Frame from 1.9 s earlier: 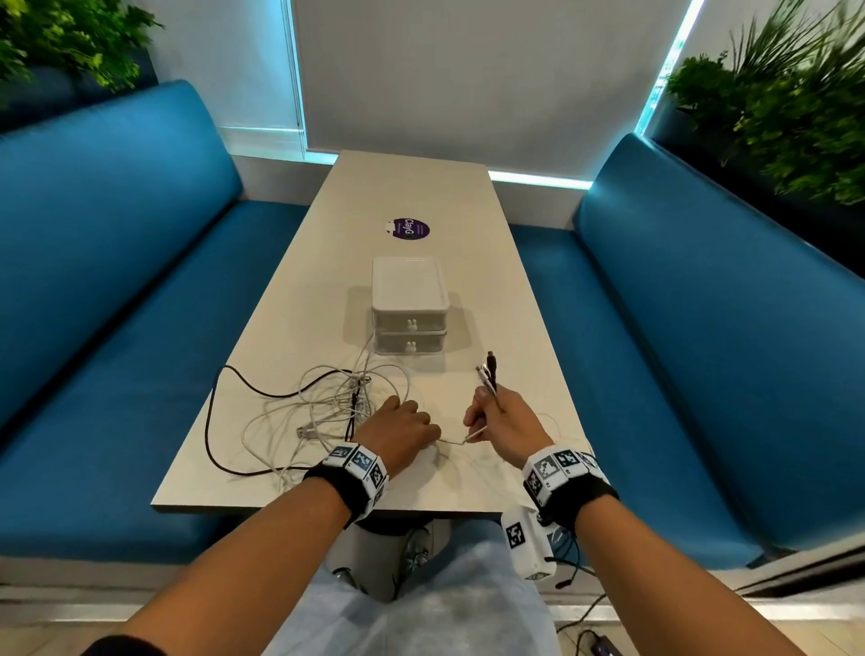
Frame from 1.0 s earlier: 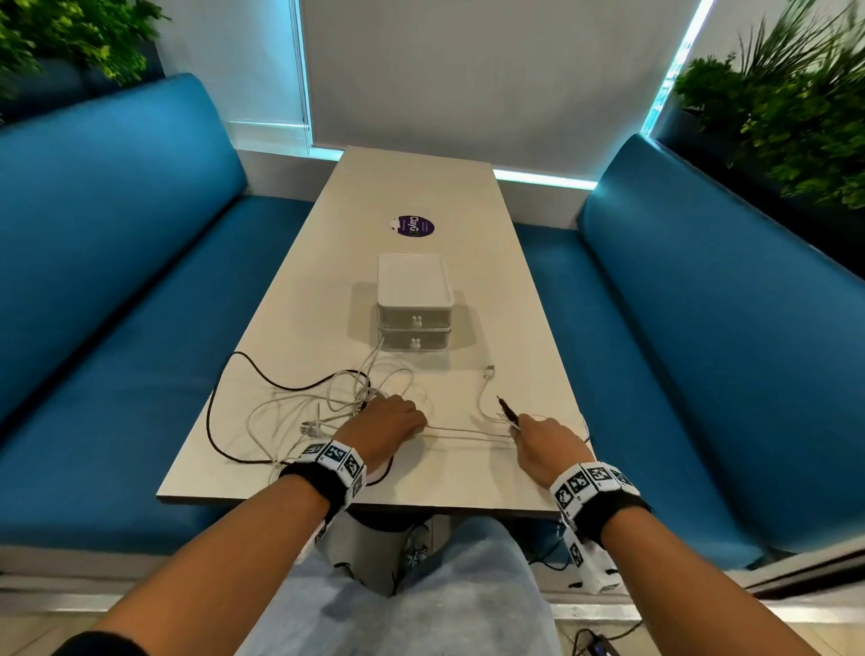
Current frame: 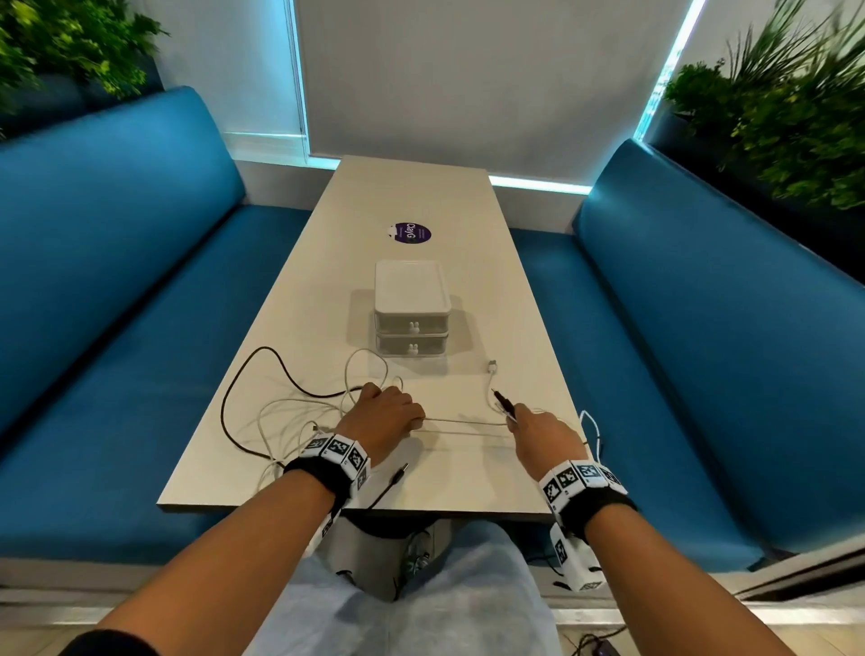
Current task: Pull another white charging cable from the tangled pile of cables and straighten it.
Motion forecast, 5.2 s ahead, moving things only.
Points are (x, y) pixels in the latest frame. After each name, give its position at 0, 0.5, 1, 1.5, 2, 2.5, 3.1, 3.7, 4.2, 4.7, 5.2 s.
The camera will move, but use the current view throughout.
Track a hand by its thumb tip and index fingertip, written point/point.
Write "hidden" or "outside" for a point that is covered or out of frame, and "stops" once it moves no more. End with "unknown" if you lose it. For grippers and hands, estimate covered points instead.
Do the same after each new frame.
bunch of black and white cables: (508, 408) (487, 397) (483, 383) (464, 388) (529, 400) (494, 383) (456, 407) (502, 389) (458, 410) (521, 413) (483, 394)
white charging cable: (473, 422) (468, 430) (457, 406) (446, 402) (483, 412) (462, 405) (483, 392) (479, 410) (516, 399) (488, 422) (459, 380)
black charging cable: (274, 354) (281, 349) (275, 348) (275, 348) (277, 345) (300, 336) (312, 336) (402, 356) (406, 356) (410, 361) (404, 364)
tangle of white cables: (308, 426) (309, 431) (303, 428) (304, 430) (303, 425) (318, 421) (322, 417) (342, 408) (348, 408) (354, 397) (356, 404)
left hand: (408, 422)/(417, 422) (414, 409)/(417, 418) (404, 397)/(409, 407) (397, 405)/(405, 408) (404, 405)/(402, 408) (418, 417)/(405, 426) (443, 411)/(432, 417) (424, 408)/(417, 416) (437, 412)/(423, 422) (418, 419)/(417, 428) (426, 418)/(432, 427)
right hand: (512, 417)/(519, 420) (498, 411)/(499, 408) (485, 397)/(491, 402) (460, 400)/(466, 411) (551, 420)/(546, 422) (497, 393)/(500, 391) (456, 422)/(457, 430) (506, 401)/(507, 401) (462, 425)/(464, 429) (527, 426)/(524, 436) (484, 404)/(484, 389)

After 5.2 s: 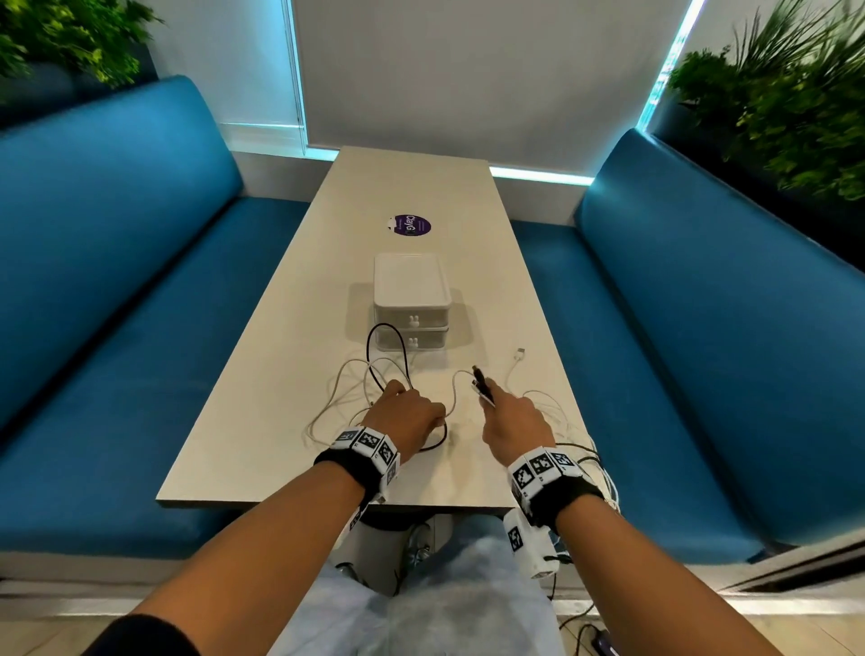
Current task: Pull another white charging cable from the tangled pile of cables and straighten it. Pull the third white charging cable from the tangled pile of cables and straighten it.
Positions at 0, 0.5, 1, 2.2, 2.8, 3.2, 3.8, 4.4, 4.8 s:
bunch of black and white cables: (484, 388) (459, 412) (522, 410) (501, 381) (461, 391) (422, 403) (419, 408) stops
white charging cable: (459, 375) (505, 380) (490, 415) (540, 394) (507, 396) (507, 406) (510, 404) hidden hidden
white charging cable: hidden hidden hidden hidden hidden (381, 457) (382, 434) stops
black charging cable: (404, 358) (407, 361) (398, 359) (360, 344) (350, 346) (353, 362) stops
tangle of white cables: (355, 399) (354, 400) (339, 396) (331, 400) (358, 446) (349, 424) (349, 414) stops
left hand: (426, 413)/(432, 422) (436, 423)/(433, 431) (406, 413)/(406, 419) (428, 409)/(435, 408) (380, 394)/(388, 403) (344, 457)/(383, 433) (369, 444)/(382, 423) (352, 439)/(356, 438) (355, 443)/(357, 433)
right hand: (485, 399)/(485, 383) (457, 424)/(456, 435) (531, 424)/(527, 423) (497, 390)/(492, 409) (460, 404)/(454, 426) (419, 415)/(418, 435) (412, 423)/(414, 419) (402, 429)/(401, 411) (405, 429)/(398, 414)

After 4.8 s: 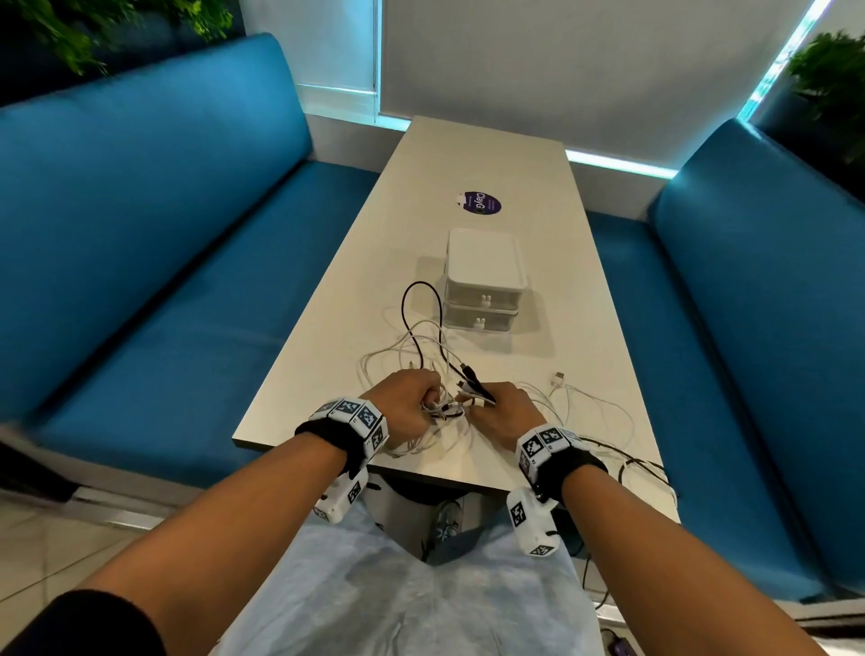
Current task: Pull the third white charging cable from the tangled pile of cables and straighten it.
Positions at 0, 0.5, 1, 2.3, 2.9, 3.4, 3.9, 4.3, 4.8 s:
bunch of black and white cables: (477, 388) (479, 383) (558, 361) (575, 375) (546, 369) (529, 387) (581, 377) (568, 370) (557, 374)
white charging cable: (450, 406) (463, 393) (504, 379) (528, 401) (513, 411) (511, 414) (540, 417) (539, 401) (534, 403)
black charging cable: (441, 329) (445, 324) (426, 326) (452, 334) (456, 333) (460, 333) (475, 346) (480, 343) (484, 340)
left hand: (419, 414)/(424, 404) (456, 390)/(451, 378) (459, 385)/(453, 391) (475, 400)/(478, 412) (477, 412)/(483, 411) (485, 417)/(481, 415) (493, 422)/(476, 408) (495, 424)/(515, 383) (519, 416)/(519, 400)
right hand: (468, 408)/(461, 392) (469, 407)/(469, 411) (539, 370)/(538, 377) (572, 384)/(561, 393) (533, 376)/(537, 400) (525, 398)/(529, 415) (583, 387)/(592, 401) (562, 378)/(557, 399) (550, 384)/(539, 401)

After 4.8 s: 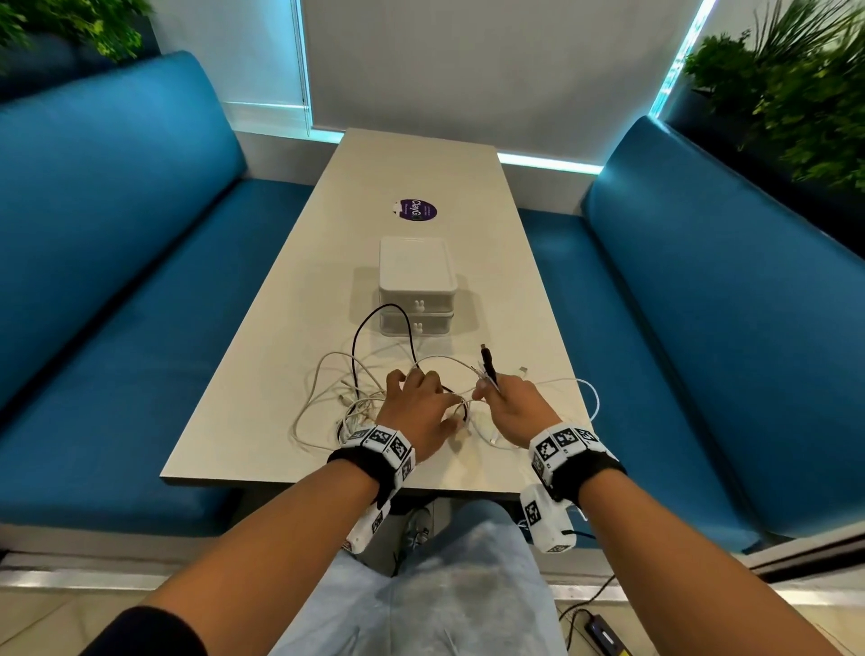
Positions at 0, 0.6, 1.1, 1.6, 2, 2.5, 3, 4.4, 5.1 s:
bunch of black and white cables: (489, 371) (484, 370) (470, 388) (496, 385) (506, 388) (484, 383) (472, 386) (510, 381) (466, 386)
white charging cable: (472, 400) (468, 396) (452, 411) (463, 408) (469, 407) (458, 397) (450, 400) (472, 394) (454, 396)
black charging cable: (411, 345) (400, 343) (394, 342) (386, 337) (391, 336) (378, 339) (372, 338) (356, 339) (357, 344)
tangle of white cables: (353, 398) (352, 397) (349, 397) (334, 398) (334, 397) (330, 400) stops
left hand: (457, 415)/(458, 400) (441, 409)/(462, 381) (439, 413)/(443, 415) (421, 418)/(429, 421) (441, 411)/(437, 412) (434, 401)/(434, 408) (428, 398)/(422, 401) (438, 396)/(433, 402) (441, 404)/(439, 410)
right hand: (483, 380)/(476, 398) (476, 379)/(477, 382) (458, 415)/(468, 413) (487, 402)/(501, 401) (501, 404)/(516, 405) (478, 394)/(481, 402) (467, 399)/(473, 402) (511, 392)/(516, 400) (463, 396)/(461, 397)

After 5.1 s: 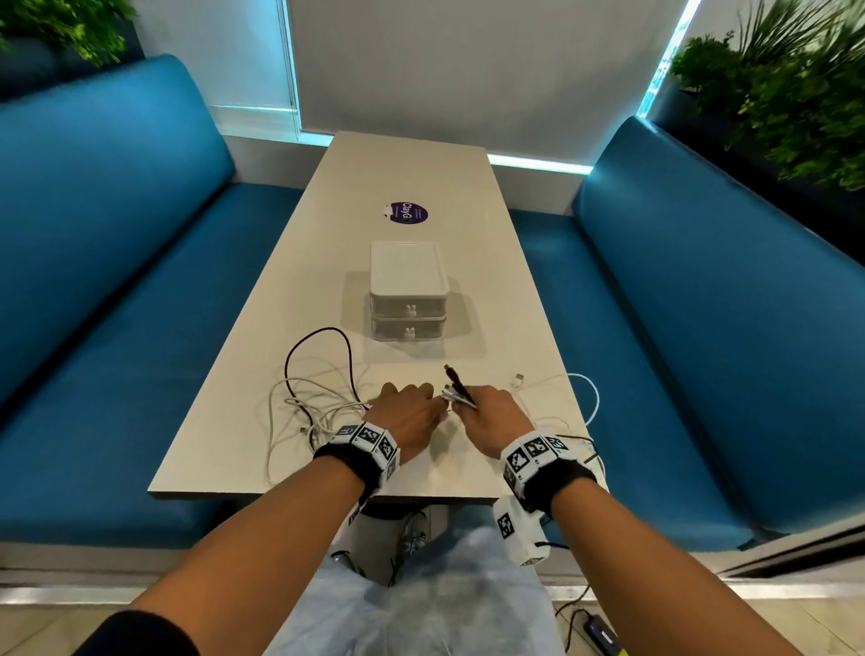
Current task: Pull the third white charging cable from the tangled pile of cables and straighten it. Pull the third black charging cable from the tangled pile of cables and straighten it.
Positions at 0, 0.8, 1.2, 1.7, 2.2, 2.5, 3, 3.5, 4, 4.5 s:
bunch of black and white cables: (459, 391) (522, 384) (491, 363) (457, 396) (458, 398) (465, 394) (468, 397) (515, 385) (516, 388) (544, 393)
white charging cable: (447, 402) (473, 395) (451, 370) (493, 365) (496, 373) (443, 415) (451, 417) (475, 401) (489, 408) (495, 417)
black charging cable: (349, 350) (329, 354) (314, 357) (329, 365) (338, 366) (333, 355) (355, 369) (388, 359) (400, 353) (408, 361)
tangle of white cables: (319, 411) (310, 414) (304, 418) (313, 420) (307, 417) (340, 423) (365, 421) (358, 398) (345, 392) (351, 392)
left hand: (434, 410)/(433, 415) (416, 406)/(419, 414) (406, 408)/(406, 418) (439, 413)/(438, 418) (437, 423)/(416, 394) (409, 428)/(380, 375) (365, 449)/(398, 379) (364, 410)/(399, 377) (411, 427)/(436, 375) (429, 409)/(431, 406)
right hand: (456, 401)/(455, 402) (524, 393)/(529, 404) (486, 370)/(486, 362) (455, 408)/(459, 414) (458, 411)/(468, 415) (466, 408)/(474, 410) (472, 411)/(479, 415) (519, 399)/(524, 404) (525, 401)/(526, 405) (549, 407)/(552, 415)

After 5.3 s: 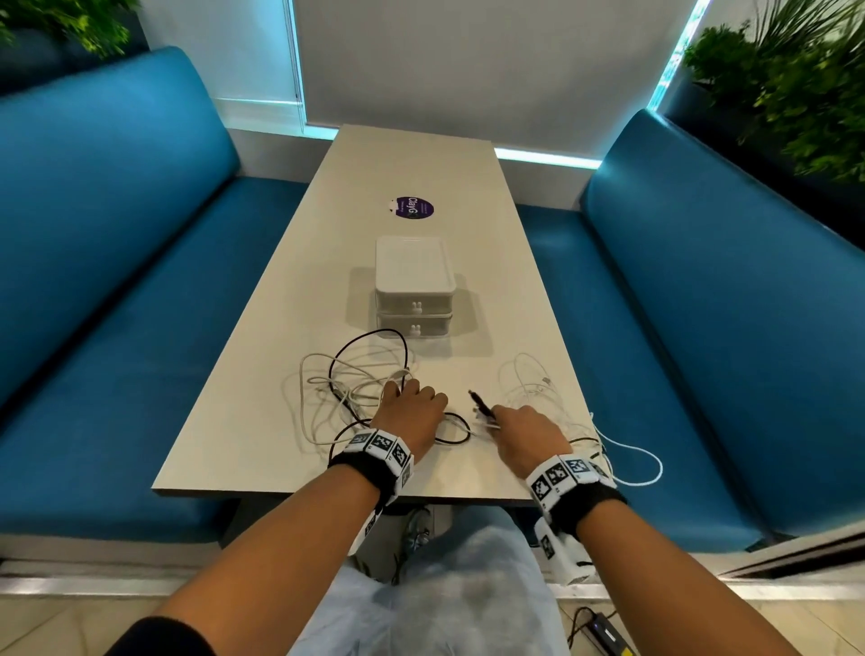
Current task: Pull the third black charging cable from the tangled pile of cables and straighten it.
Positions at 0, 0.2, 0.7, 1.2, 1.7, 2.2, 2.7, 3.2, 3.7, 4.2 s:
bunch of black and white cables: (484, 411) (499, 406) (545, 403) (472, 413) (559, 380) (490, 380) (414, 418) (409, 419) (416, 421) (423, 419)
white charging cable: (520, 384) (518, 387) (496, 418) (538, 394) (609, 410) (560, 397) (535, 417) (535, 413) (540, 416) (541, 418)
black charging cable: (406, 365) (399, 361) (393, 367) (400, 366) (390, 366) (395, 388) (384, 373) (380, 370) (369, 371) (377, 367)
tangle of white cables: (350, 394) (341, 392) (333, 397) (338, 402) (335, 401) (360, 417) (355, 412) (346, 404) (355, 405) (355, 394)
left hand: (429, 410)/(434, 404) (429, 405)/(427, 402) (418, 406)/(429, 414) (423, 414)/(439, 424) (421, 405)/(447, 391) (389, 365)/(408, 361) (356, 429)/(360, 404) (352, 437)/(361, 421) (377, 402)/(390, 405) (393, 400)/(413, 396)
right hand: (495, 424)/(499, 422) (493, 420)/(505, 422) (554, 414)/(556, 414) (480, 425)/(481, 422) (562, 394)/(566, 407) (484, 393)/(471, 410) (411, 433)/(408, 452) (410, 437)/(405, 454) (404, 446)/(421, 446) (400, 437)/(423, 457)

